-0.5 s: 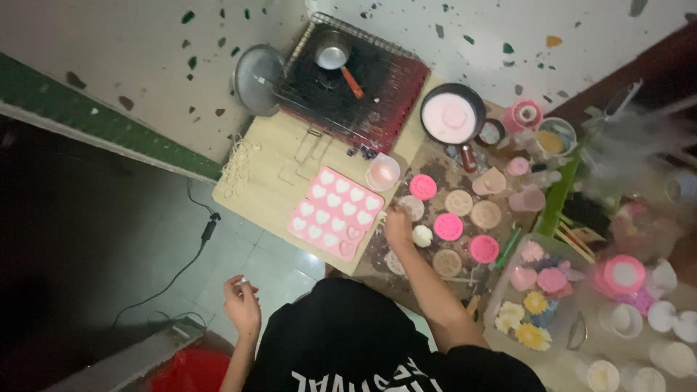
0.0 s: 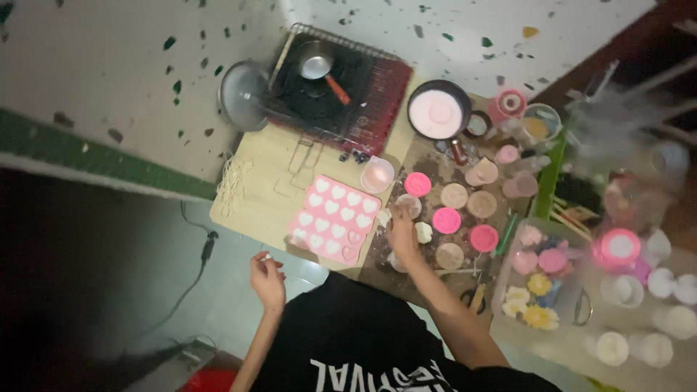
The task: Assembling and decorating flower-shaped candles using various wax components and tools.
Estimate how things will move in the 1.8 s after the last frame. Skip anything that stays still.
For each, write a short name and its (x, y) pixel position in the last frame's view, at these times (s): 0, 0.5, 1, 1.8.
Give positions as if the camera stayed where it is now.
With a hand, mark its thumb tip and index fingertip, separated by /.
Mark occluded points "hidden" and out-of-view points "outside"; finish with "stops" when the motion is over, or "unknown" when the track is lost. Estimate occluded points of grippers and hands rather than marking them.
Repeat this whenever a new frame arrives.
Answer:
small white wax piece: (267, 257) (325, 240) hidden hidden
left hand: (269, 258)/(268, 253) (346, 239)/(346, 224) (296, 224)/(309, 220) (277, 240)/(288, 237)
right hand: (388, 223)/(389, 208) (320, 279)/(321, 254) (389, 272)/(401, 252) (408, 224)/(412, 212)

